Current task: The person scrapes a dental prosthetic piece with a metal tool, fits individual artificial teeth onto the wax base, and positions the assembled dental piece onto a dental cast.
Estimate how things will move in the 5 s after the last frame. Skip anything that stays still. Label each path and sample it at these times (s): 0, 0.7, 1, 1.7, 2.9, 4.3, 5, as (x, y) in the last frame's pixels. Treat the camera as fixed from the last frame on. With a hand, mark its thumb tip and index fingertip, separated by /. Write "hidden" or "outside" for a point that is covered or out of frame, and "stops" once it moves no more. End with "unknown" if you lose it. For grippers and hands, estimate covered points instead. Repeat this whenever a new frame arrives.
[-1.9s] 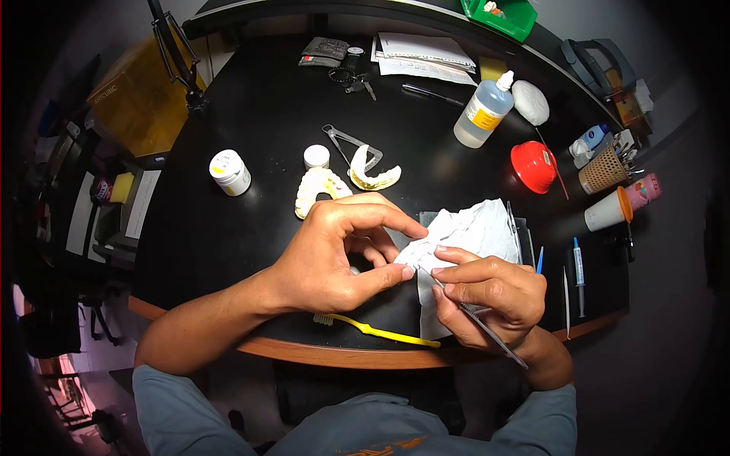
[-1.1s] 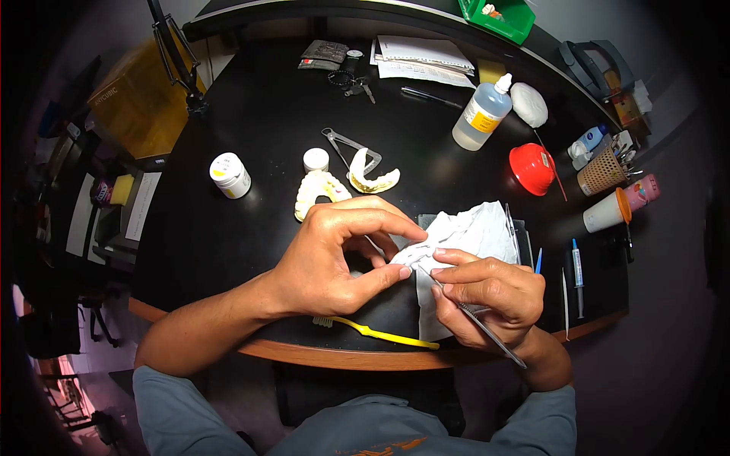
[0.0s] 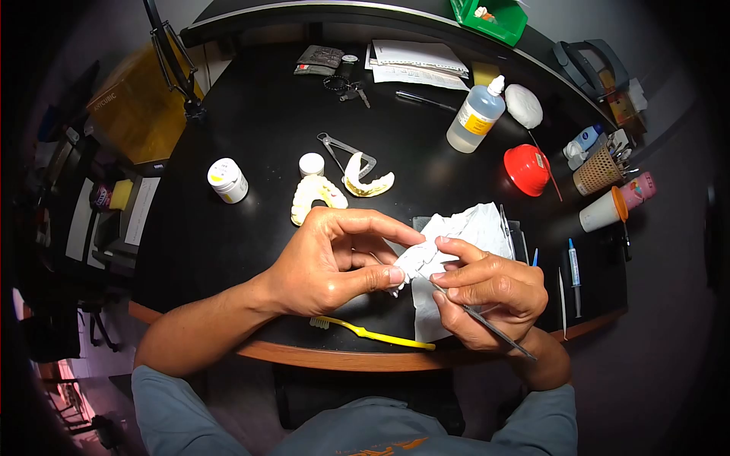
left hand: (394, 281)/(413, 244) (403, 294)/(419, 233) (403, 293)/(415, 230) (404, 299)/(398, 233) (409, 293)/(399, 223) (391, 262)/(416, 253) (388, 262)/(416, 246)

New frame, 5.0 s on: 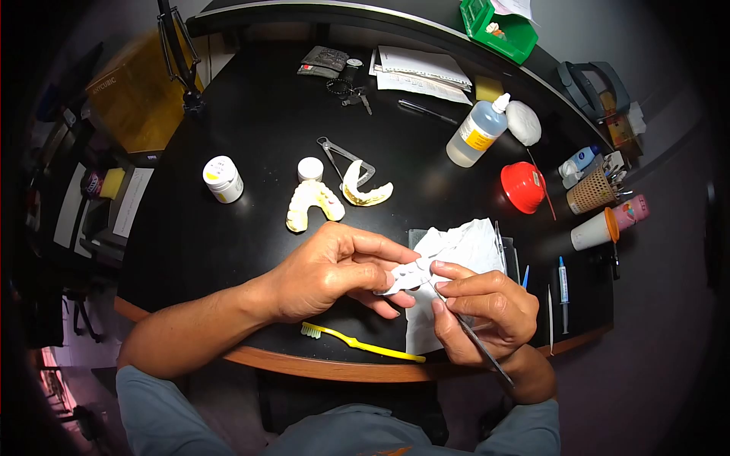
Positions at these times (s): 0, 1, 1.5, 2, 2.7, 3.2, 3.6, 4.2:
left hand: (386, 275)/(413, 260) (391, 276)/(409, 262) (389, 278)/(407, 266) (385, 279)/(405, 268) (386, 275)/(401, 277) (392, 263)/(407, 270) (391, 264)/(406, 273) (386, 270)/(397, 269)
right hand: (436, 303)/(448, 300) (432, 299)/(442, 303) (432, 305)/(443, 307) (431, 307)/(444, 310) stops

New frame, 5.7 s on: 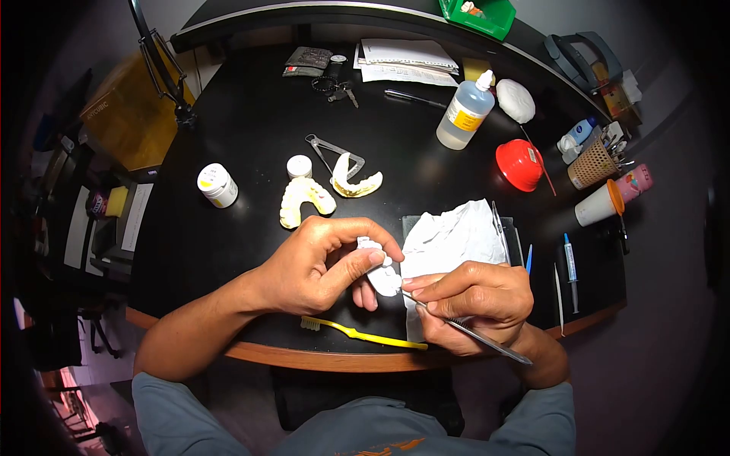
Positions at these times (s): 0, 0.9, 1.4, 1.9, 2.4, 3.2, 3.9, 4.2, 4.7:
metal scalpel: (467, 331) (462, 321) (465, 327) (467, 333) (469, 330) (435, 323) (431, 280) (381, 245) (379, 206)
white partial dental cast: (382, 271) (382, 263) (383, 271) (382, 275) (371, 274) (369, 314) (360, 317) stops
left hand: (382, 258)/(393, 263) (378, 254)/(396, 248) (381, 255)/(395, 256) (383, 255)/(399, 259) (374, 264)/(381, 271) (365, 312)/(373, 291) (383, 328)/(402, 294) (390, 283)/(373, 281) (370, 258)/(359, 255)
right hand: (418, 312)/(434, 313) (419, 298)/(433, 296) (425, 302)/(436, 305) (419, 315)/(439, 317) (429, 299)/(443, 303) (397, 322)/(412, 300) (423, 270)/(430, 267) (390, 229)/(401, 225) (521, 27)/(506, 19)

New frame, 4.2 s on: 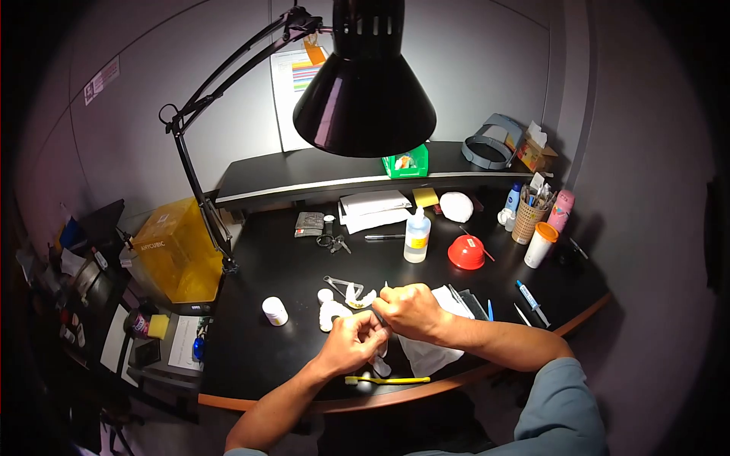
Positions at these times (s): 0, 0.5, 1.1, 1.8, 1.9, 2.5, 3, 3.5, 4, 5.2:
metal scalpel: (380, 318) (375, 299) (388, 307) (386, 314) (385, 314) (381, 313) (376, 321) (374, 331) stops
small artificial tooth crown: hidden hidden hidden hidden hidden hidden (424, 251) (413, 294) (393, 313) (381, 317)
left hand: (389, 335)/(380, 338) (376, 325)/(370, 324) (380, 335)/(373, 331) (371, 341)/(372, 333) (367, 343)/(370, 332) (371, 336)/(370, 330) (372, 336)/(372, 330) (370, 339)/(366, 332) (381, 328)/(374, 314) (378, 323)/(375, 314)
right hand: (383, 311)/(388, 307) (427, 171)/(418, 169) (397, 122)/(393, 114) (396, 136)/(401, 135) (395, 140)/(399, 138) (407, 137)/(406, 133) (428, 259)/(427, 244) (420, 298)/(420, 286) (400, 314)/(395, 307) (389, 321)/(383, 315)

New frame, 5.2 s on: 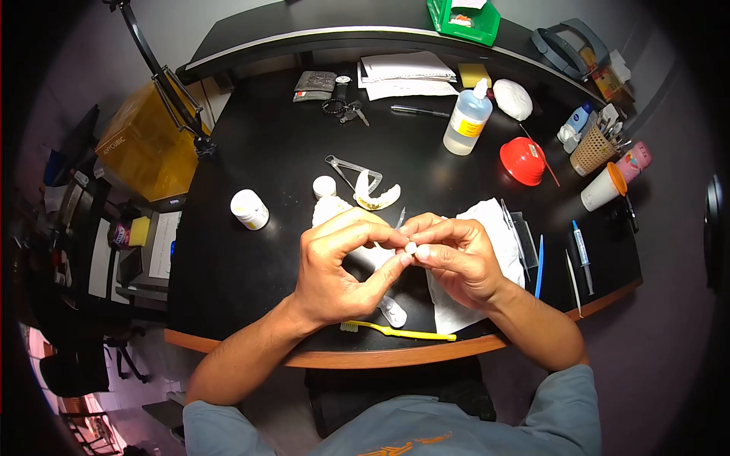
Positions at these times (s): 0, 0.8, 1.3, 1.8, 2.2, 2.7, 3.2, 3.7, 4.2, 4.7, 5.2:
small artificial tooth crown: (411, 247) (408, 247) (407, 244) (406, 246) (407, 247) (399, 237) (400, 229) (401, 220) (401, 211) (400, 227) (406, 235)
small dental model segment with teeth and pink gum: (461, 21) (461, 21) (461, 21) (461, 21) (461, 21) (461, 21) (461, 21) (463, 19) (472, 134) (411, 235) (411, 242)
left hand: (403, 256)/(401, 243) (403, 255)/(398, 242) (399, 255)/(395, 241) (400, 256)/(393, 242) (402, 256)/(398, 240) (388, 238)/(391, 230) (384, 240)/(378, 237) (385, 249)/(382, 244) (400, 215)/(393, 212) (390, 227)/(389, 217) (397, 244)/(399, 233)
right hand: (421, 256)/(413, 245) (417, 256)/(408, 243) (419, 247)/(404, 242) (417, 248)/(401, 246) (418, 248)/(402, 246) (433, 235)/(422, 233) (481, 21)/(477, 19) (463, 10)/(470, 15) (497, 145)/(489, 134) (429, 233)/(424, 230) (429, 239)/(423, 237)

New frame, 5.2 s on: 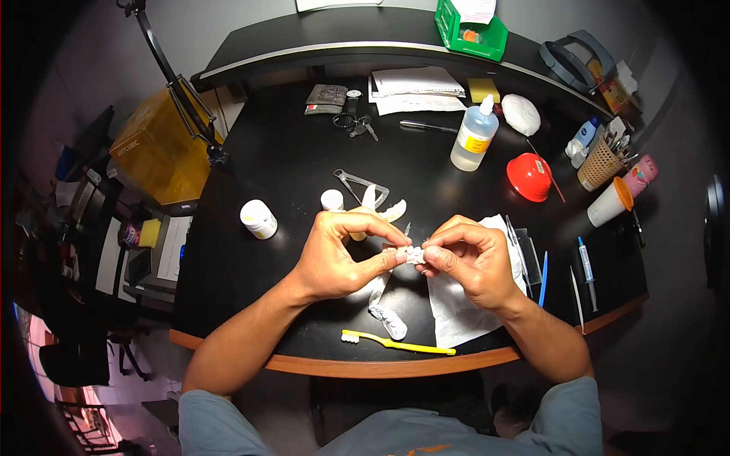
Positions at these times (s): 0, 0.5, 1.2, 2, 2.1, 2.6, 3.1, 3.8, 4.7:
small artificial tooth crown: (408, 250) (407, 252) (401, 251) (405, 252) (407, 248) (409, 248) (392, 244) (403, 247) (405, 250)

